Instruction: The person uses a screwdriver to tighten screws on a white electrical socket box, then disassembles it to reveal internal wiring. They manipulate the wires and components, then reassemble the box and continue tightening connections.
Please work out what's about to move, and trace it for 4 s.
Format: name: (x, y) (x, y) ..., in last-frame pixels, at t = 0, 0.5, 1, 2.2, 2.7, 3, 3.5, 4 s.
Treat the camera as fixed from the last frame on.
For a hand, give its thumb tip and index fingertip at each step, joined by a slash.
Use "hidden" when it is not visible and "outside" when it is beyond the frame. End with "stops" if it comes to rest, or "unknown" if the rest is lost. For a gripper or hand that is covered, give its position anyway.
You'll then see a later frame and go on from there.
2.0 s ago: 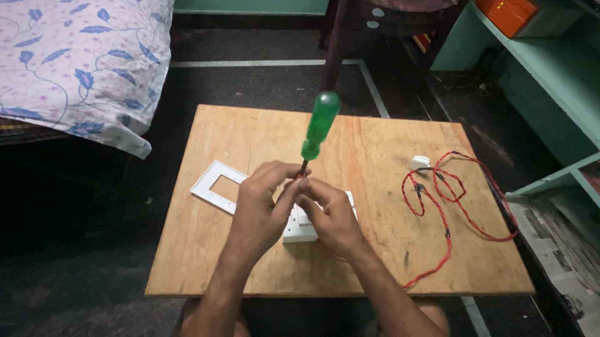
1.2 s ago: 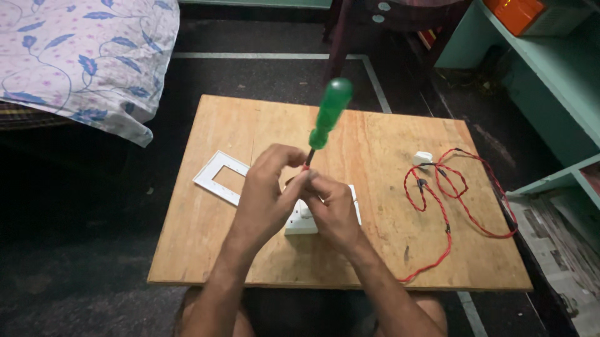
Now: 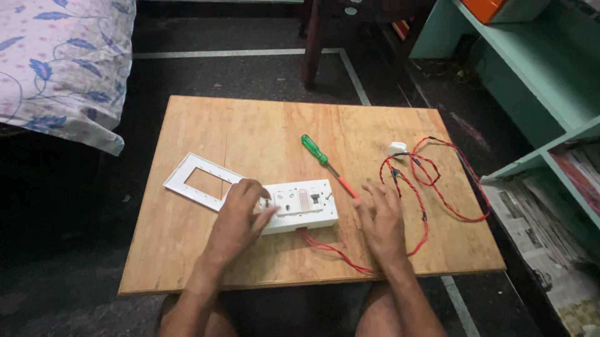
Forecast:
white socket back box: (296, 220) (301, 206) (309, 217) (300, 223) (299, 223) (298, 221) (300, 207) (299, 228)
white socket and switch plate: (297, 202) (299, 189) hidden hidden hidden hidden (300, 189) (297, 208)
left hand: (274, 209)/(265, 196) (273, 198)/(271, 184) (277, 186)/(285, 224) (269, 189)/(284, 219) (267, 189)/(283, 220) (267, 187)/(278, 218) (269, 189)/(273, 183) (282, 243)/(267, 176)
right hand: (358, 203)/(366, 187) (329, 199)/(324, 178) (338, 177)/(324, 200) (343, 178)/(339, 215) (339, 180)/(332, 212) (341, 185)/(330, 212) (332, 201)/(327, 193) (324, 240)/(339, 177)

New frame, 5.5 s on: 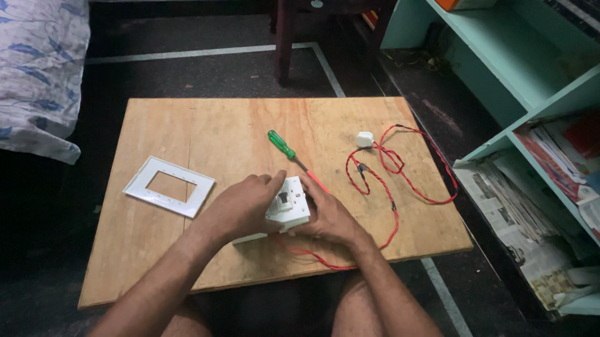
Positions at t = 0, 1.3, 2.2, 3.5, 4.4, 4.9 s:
white socket back box: (274, 229) (264, 227) (271, 236) (282, 258) (305, 263) (263, 247)
white socket and switch plate: (279, 204) (267, 195) (269, 204) (278, 224) (303, 227) (260, 219)
left hand: (277, 231)/(281, 172) (271, 214)/(270, 167) (276, 222)/(277, 176) (246, 255)/(247, 209) (266, 262)/(261, 214) (251, 245)/(239, 198)
right hand: (289, 237)/(296, 177) (290, 230)/(294, 178) (299, 241)/(301, 202) (312, 264)/(318, 214) (341, 268)/(351, 215) (271, 252)/(255, 193)

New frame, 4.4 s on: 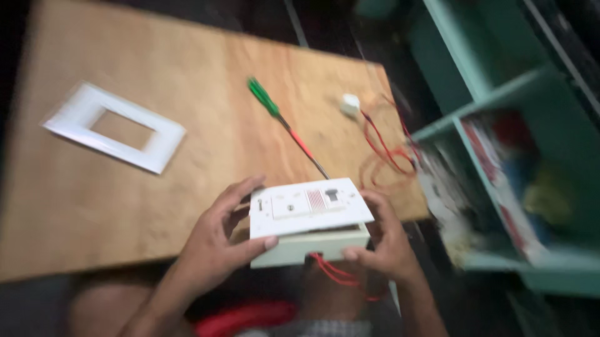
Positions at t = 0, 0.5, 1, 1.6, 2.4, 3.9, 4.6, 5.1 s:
white socket back box: (309, 246) (263, 226) (270, 218) (272, 215) (272, 213) (268, 212) (268, 214) (259, 210)
white socket and switch plate: (308, 206) (263, 193) (265, 186) (266, 183) (267, 186) (266, 190) (268, 191) (252, 197)
left hand: (268, 245)/(259, 185) (249, 223)/(234, 162) (245, 221)/(220, 153) (245, 217)/(217, 157) (243, 217)/(218, 164) (231, 195)/(221, 162) (229, 196)/(223, 163) (233, 212)/(218, 151)
right hand: (347, 253)/(358, 196) (276, 234)/(260, 159) (273, 216)/(251, 155) (271, 212)/(252, 162) (268, 208)/(253, 168) (232, 166)/(247, 167) (229, 176)/(234, 171) (231, 185)/(218, 174)

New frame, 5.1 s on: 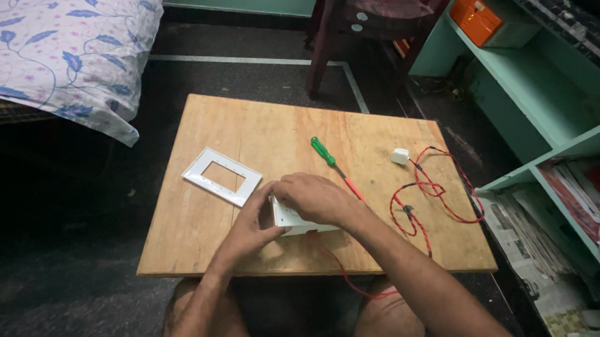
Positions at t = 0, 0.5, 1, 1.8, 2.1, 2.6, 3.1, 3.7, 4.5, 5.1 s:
green-handled screwdriver: (349, 183) (349, 180) (368, 114) (283, 134) (275, 142) (283, 144) (270, 145) (263, 153) (294, 133) (423, 136)
white socket back box: (306, 227) (310, 224) (313, 224) (303, 226) (303, 226) (303, 227) (303, 228) (302, 228) (306, 226) (316, 222)
white socket and switch plate: (300, 215) (308, 202) (310, 203) (304, 202) (303, 204) (303, 204) (304, 204) (303, 206) (306, 203) (317, 202)
left hand: (286, 229)/(276, 182) (284, 228)/(273, 183) (287, 230)/(274, 183) (285, 229)/(272, 181) (286, 231)/(272, 181) (284, 231)/(270, 181) (284, 232)/(271, 181) (284, 232)/(271, 181) (281, 229)/(273, 182) (329, 230)/(319, 168)
right hand: (283, 204)/(275, 197) (354, 189)/(360, 186) (360, 149)/(359, 138) (296, 168)/(296, 158) (289, 173)/(297, 168) (289, 173)/(290, 163) (293, 179)/(290, 165) (282, 178)/(285, 164) (303, 169)/(301, 149) (372, 166)/(378, 151)

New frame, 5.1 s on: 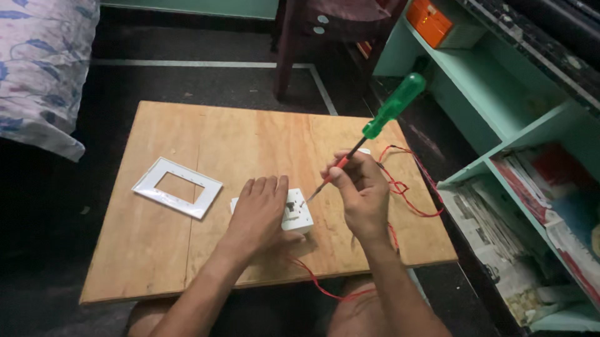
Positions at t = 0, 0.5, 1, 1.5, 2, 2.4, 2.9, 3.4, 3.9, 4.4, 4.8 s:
green-handled screwdriver: (361, 143) (351, 145) (346, 143) (344, 142) (341, 143) (332, 148) (339, 139) (339, 147) (318, 125) (316, 122) (310, 120)
white socket back box: (283, 229) (290, 228) (288, 231) (288, 233) (285, 237) (284, 239) (283, 240) stops
left hand: (297, 237)/(284, 175) (295, 232)/(289, 192) (296, 231)/(290, 183) (296, 233)/(289, 179) (297, 234)/(287, 177) (297, 234)/(288, 177) (297, 234)/(287, 174) (298, 233)/(287, 175) (299, 229)/(281, 168) stops
right hand: (333, 171)/(338, 156) (328, 170)/(332, 156) (321, 171)/(328, 158) (327, 168)/(325, 151) (316, 170)/(319, 156) (312, 172)/(314, 157) (322, 170)/(322, 154) (318, 173)/(316, 156) (311, 156)/(305, 140) (305, 148)/(302, 138) (306, 145)/(300, 137)

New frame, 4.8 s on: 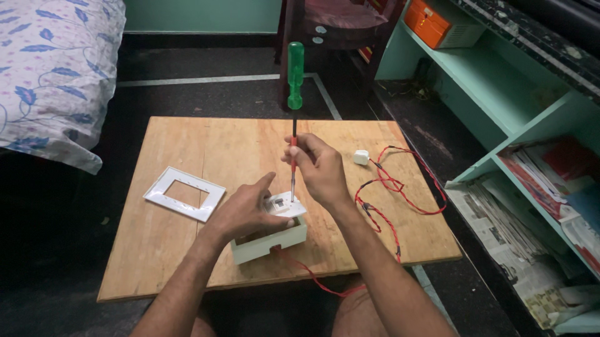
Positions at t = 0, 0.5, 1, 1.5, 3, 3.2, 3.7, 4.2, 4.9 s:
green-handled screwdriver: (294, 124) (298, 127) (297, 129) (328, 134) (302, 199) (318, 208) stops
white socket back box: (269, 240) (269, 240) (269, 240) (269, 240) (269, 240) (269, 240) (269, 240) (247, 212) (239, 197)
white socket and switch plate: (276, 205) (275, 206) (272, 207) (271, 209) (272, 200) (265, 199) (264, 192) (244, 192) (244, 178)
red twisted cord with white plug: (384, 196) (384, 196) (384, 196) (384, 196) (384, 196) (384, 196) (371, 205) (368, 199) (363, 195)
left hand: (291, 226)/(270, 172) (288, 229)/(268, 174) (285, 228)/(267, 176) (285, 232)/(264, 176) (288, 218)/(269, 166) (282, 212)/(262, 172) (279, 198)/(258, 170) (262, 180)/(252, 179) (235, 216)/(223, 189)
right hand: (293, 148)/(287, 140) (290, 156)/(289, 143) (296, 154)/(289, 135) (323, 145)/(319, 142) (297, 233)/(302, 198) (316, 211)/(316, 196) (288, 239)/(291, 237) (281, 223)/(282, 221) (279, 215)/(276, 206)

